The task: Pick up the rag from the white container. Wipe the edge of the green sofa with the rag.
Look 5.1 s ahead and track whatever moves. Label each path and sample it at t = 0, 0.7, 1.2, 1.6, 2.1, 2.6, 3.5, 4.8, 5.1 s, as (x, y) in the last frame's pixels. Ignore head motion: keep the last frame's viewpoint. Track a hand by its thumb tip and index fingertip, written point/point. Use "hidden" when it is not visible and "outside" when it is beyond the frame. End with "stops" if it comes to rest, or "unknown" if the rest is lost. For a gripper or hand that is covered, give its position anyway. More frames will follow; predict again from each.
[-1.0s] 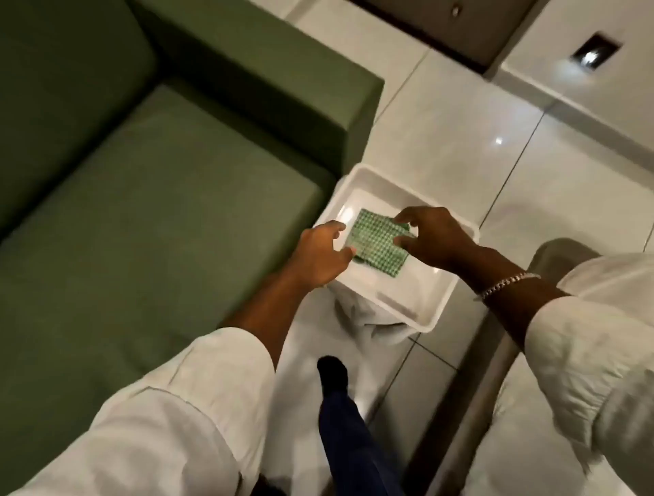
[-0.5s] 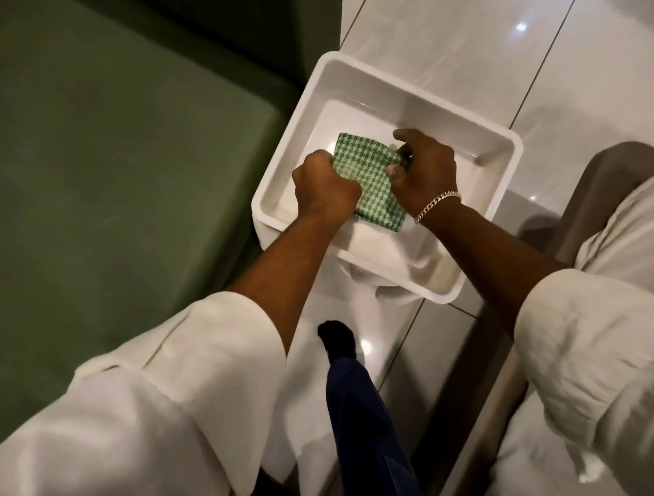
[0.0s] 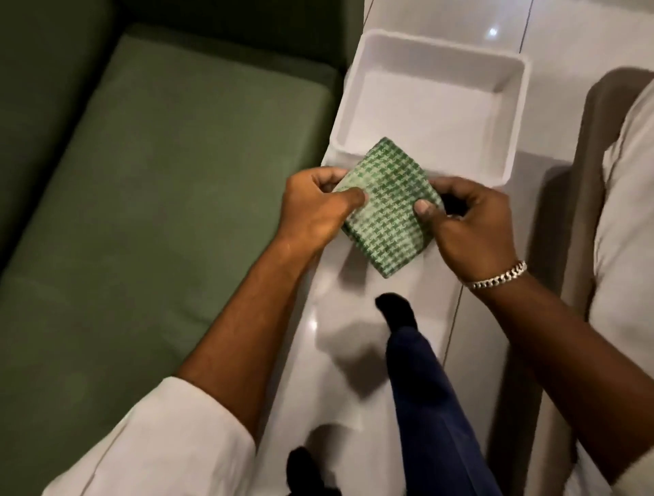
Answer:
green checkered rag: (387, 207) (280, 460) (238, 453) (239, 462) (239, 454) (254, 423) (275, 374) (289, 321) (290, 318)
left hand: (364, 203)/(365, 191) (283, 437)/(293, 413) (256, 446)/(268, 412) (227, 459)/(236, 413) (229, 468)/(238, 423) (233, 448)/(243, 405) (262, 410)/(271, 366) (269, 360)/(279, 324) (282, 347)/(292, 308)
right hand: (418, 204)/(417, 181) (284, 461)/(283, 463) (240, 468)/(254, 446) (228, 468)/(247, 433) (225, 458)/(246, 424) (242, 423)/(258, 395) (266, 375)/(278, 352) (280, 320)/(294, 301) (280, 319)/(294, 299)

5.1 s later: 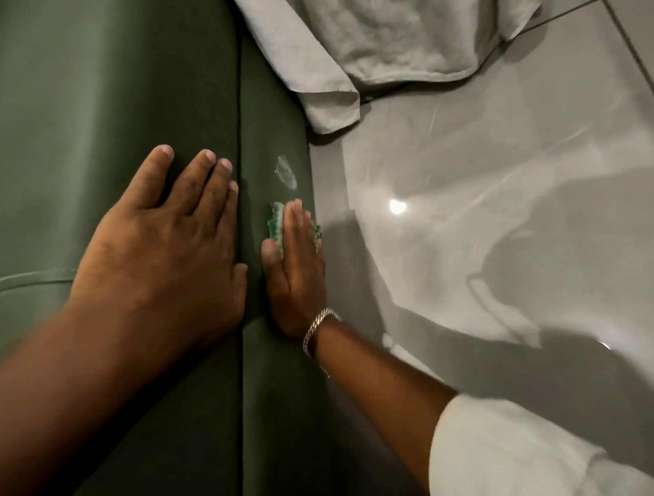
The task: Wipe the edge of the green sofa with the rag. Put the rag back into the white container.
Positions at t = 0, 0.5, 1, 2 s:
green checkered rag: (292, 231) (289, 183) (293, 155) (174, 26)
left hand: (257, 257)/(238, 158) (259, 232)/(242, 139) (259, 206)/(238, 116) outside
right hand: (271, 240)/(293, 204) (268, 191)/(288, 162) (271, 156)/(292, 133) outside

